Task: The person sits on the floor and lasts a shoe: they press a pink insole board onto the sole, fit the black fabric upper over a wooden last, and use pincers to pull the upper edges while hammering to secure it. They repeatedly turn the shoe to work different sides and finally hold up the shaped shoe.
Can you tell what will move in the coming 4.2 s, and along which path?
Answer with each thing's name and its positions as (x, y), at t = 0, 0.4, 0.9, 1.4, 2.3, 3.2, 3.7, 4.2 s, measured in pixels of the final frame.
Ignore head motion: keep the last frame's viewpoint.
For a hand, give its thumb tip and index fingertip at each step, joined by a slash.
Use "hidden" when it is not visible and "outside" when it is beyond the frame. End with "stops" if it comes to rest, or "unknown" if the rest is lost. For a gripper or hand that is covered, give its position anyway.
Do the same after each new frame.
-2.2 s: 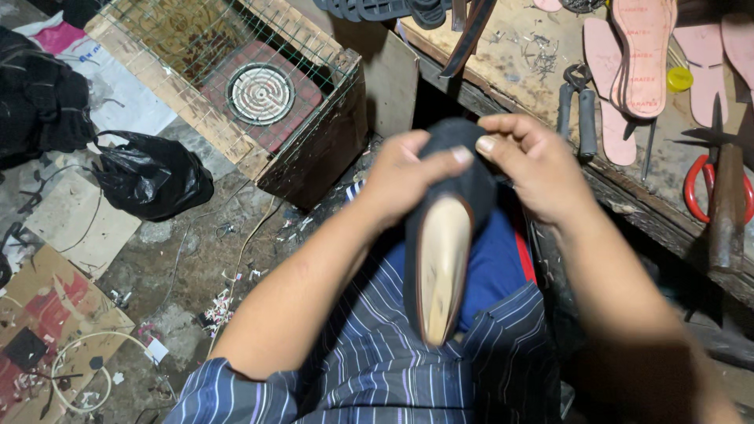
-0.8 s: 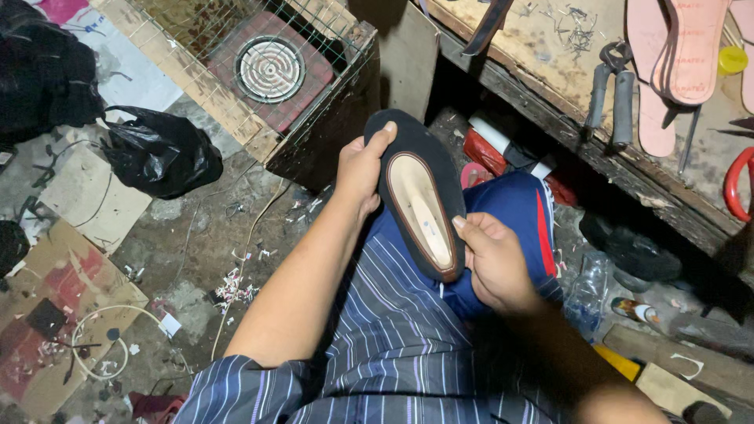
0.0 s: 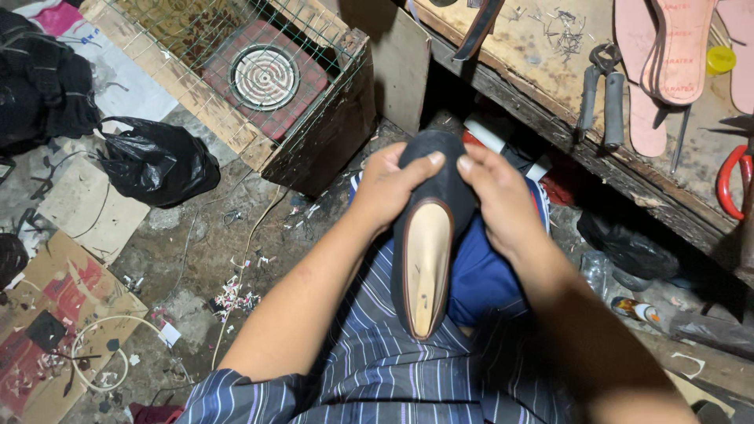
black shoe on wooden last: (431, 230) (440, 229) (434, 147) (466, 207) (404, 174) (423, 165) (463, 216) (425, 209)
grey-handled pincers: (602, 92) (602, 92) (602, 92) (602, 92) (605, 74) (613, 142) (543, 249) (554, 283)
left hand: (435, 158)/(438, 159) (459, 170)/(457, 172) (446, 155)/(423, 134) (475, 231)/(457, 162) (413, 163)/(412, 132) (435, 175)/(433, 133) (491, 229)/(502, 185) (503, 265)/(536, 232)
right hand: (465, 167)/(456, 155) (461, 134)/(459, 134) (477, 159)/(469, 146) (484, 202)/(474, 181) (553, 122)/(590, 98) (646, 176)/(596, 162) (535, 296)/(524, 254) (552, 321)/(536, 293)

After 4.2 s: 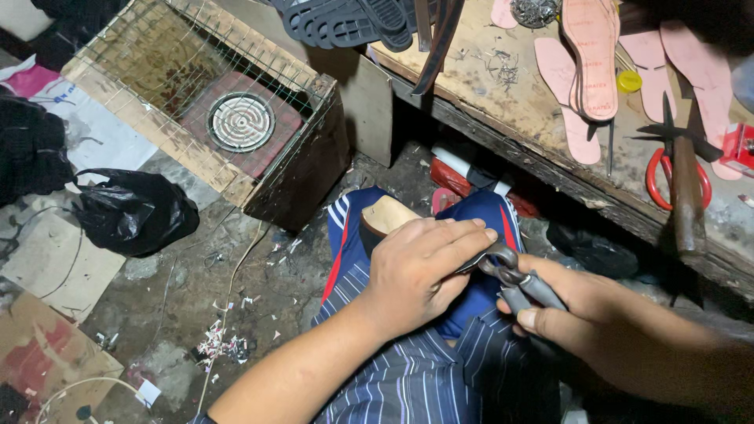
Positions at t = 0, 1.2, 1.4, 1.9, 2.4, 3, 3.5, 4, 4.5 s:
black shoe on wooden last: (395, 224) (359, 185) (355, 189) (353, 193) (359, 184) (351, 205) (353, 211) (368, 205) (379, 203)
grey-handled pincers: (520, 283) (375, 213) (373, 215) (367, 232) (392, 214) (424, 239) (421, 257) (405, 204) (439, 245)
left hand: (469, 268)/(491, 233) (337, 177)/(350, 147) (335, 192)/(349, 158) (338, 182)/(329, 172) (342, 182)/(339, 152) (348, 215)/(340, 174) (355, 224)/(352, 187) (350, 185)/(345, 170) (383, 188)/(378, 163)
right hand: (521, 317)/(506, 294) (377, 238)/(399, 215) (379, 241)/(400, 224) (373, 250)/(389, 233) (391, 233)/(401, 203) (417, 247)/(398, 233) (414, 253)/(406, 261) (398, 218)/(411, 206) (448, 244)/(423, 242)

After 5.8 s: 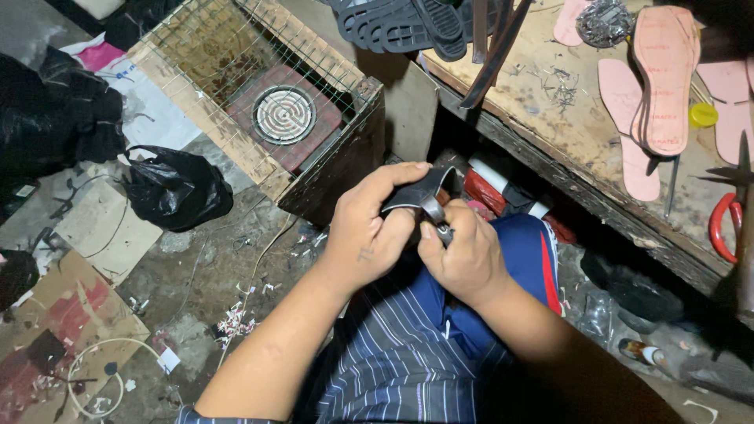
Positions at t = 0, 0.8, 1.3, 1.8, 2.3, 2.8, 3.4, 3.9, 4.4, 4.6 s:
black shoe on wooden last: (418, 198) (402, 200) (445, 225) (483, 296) (483, 303) (483, 297) (486, 298) (496, 271) (480, 280) (483, 282)
grey-handled pincers: (441, 225) (431, 243) (536, 368) stops
wooden-handled hammer: (747, 218) (747, 218) (747, 218) outside (624, 285) (615, 279) outside outside stops
left hand: (404, 204)/(421, 167) (392, 192)/(393, 172) (429, 209)/(444, 179) (524, 243)/(532, 239) (524, 253)/(533, 251) (512, 256)/(537, 252) (509, 274)/(512, 244) (489, 227)/(509, 217) (463, 244)/(469, 239) (460, 246)/(467, 249)
right hand: (422, 228)/(446, 210) (437, 263)/(445, 236) (613, 326)/(630, 307) (703, 299)/(732, 301) (575, 308)/(586, 293) (583, 310)/(597, 301) (732, 252)/outside (521, 321)/(505, 298) (528, 268)/(528, 256) (538, 263)/(533, 254)

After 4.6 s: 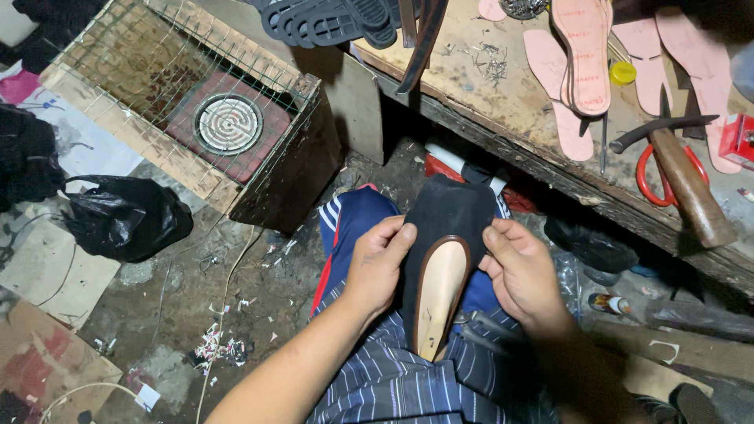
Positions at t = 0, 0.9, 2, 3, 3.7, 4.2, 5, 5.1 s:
black shoe on wooden last: (443, 261) (453, 273) (444, 237) (449, 230) (453, 227) (457, 225) (483, 209) (481, 215)
grey-handled pincers: (488, 333) hidden (528, 281) (486, 243) (488, 252) (480, 246) (520, 280) (518, 283)
left hand: (414, 228)/(423, 231) (425, 224)/(488, 252) (458, 246)/(462, 208) (458, 233)/(455, 206) (467, 224)/(462, 202) (465, 238)/(460, 202) (491, 230)/(490, 183) (487, 241)/(488, 195)
right hand: (493, 234)/(487, 226) (483, 236)/(471, 227) (513, 305)/(500, 278) (478, 251)/(495, 248) (485, 274)/(500, 266) (476, 261)/(489, 249) (516, 288)/(489, 258) (518, 292)/(485, 265)

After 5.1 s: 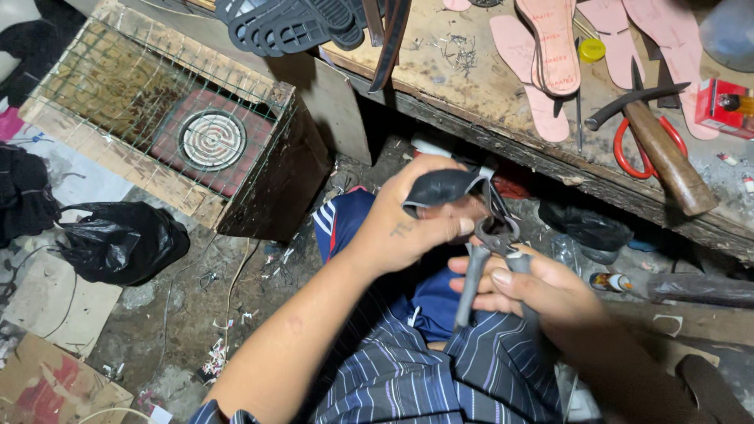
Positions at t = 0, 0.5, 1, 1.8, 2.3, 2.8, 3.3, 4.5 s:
black shoe on wooden last: (456, 203) (406, 207) (385, 211) (399, 208) (397, 208) (338, 216) (364, 210) (317, 200)
grey-handled pincers: (495, 266) (455, 238) (387, 230) (381, 246) (396, 250) (456, 248) (416, 244) (347, 215)
left hand: (465, 228)/(461, 182) (432, 217)/(413, 181) (344, 230)/(350, 212) (361, 229)/(367, 209) (360, 244)/(363, 204) (312, 228)/(307, 203) (363, 228)/(361, 178) (302, 196)/(307, 174)
right hand: (503, 276)/(470, 253) (441, 253)/(455, 235) (391, 244)/(403, 228) (398, 271)/(403, 252) (388, 268)/(388, 244) (443, 269)/(450, 249) (419, 278)/(404, 233) (345, 232)/(360, 215)

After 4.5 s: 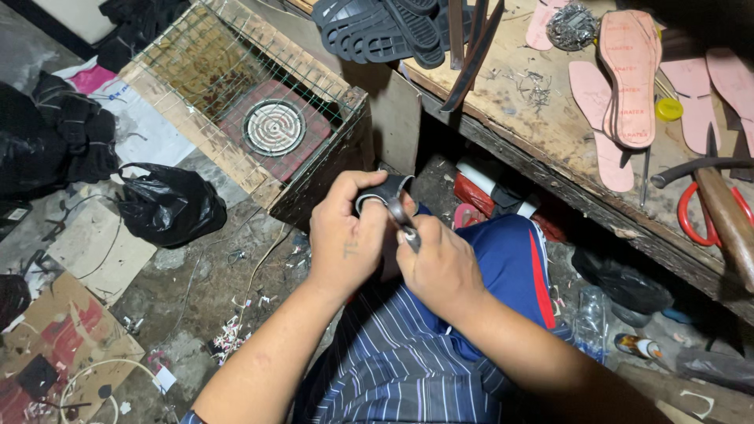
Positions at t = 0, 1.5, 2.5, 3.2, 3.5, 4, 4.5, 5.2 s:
black shoe on wooden last: (386, 206) (405, 227) (406, 236) (409, 249) (396, 246) (409, 252) (384, 243) (397, 251)
grey-handled pincers: (405, 225) (440, 252) (437, 257) (419, 280) (418, 275) (438, 274) (395, 268) (422, 268)
left hand: (374, 200)/(382, 181) (400, 239)/(398, 211) (397, 247)/(393, 206) (396, 249)/(406, 222) (385, 249)/(390, 230) (397, 266)/(397, 237) (368, 234)/(381, 212) (385, 256)/(391, 235)
right hand: (400, 241)/(418, 228) (452, 276)/(456, 243) (447, 285)/(431, 232) (419, 325)/(432, 291) (414, 303)/(420, 272) (440, 303)/(455, 281) (393, 298)/(409, 272) (420, 288)/(434, 266)

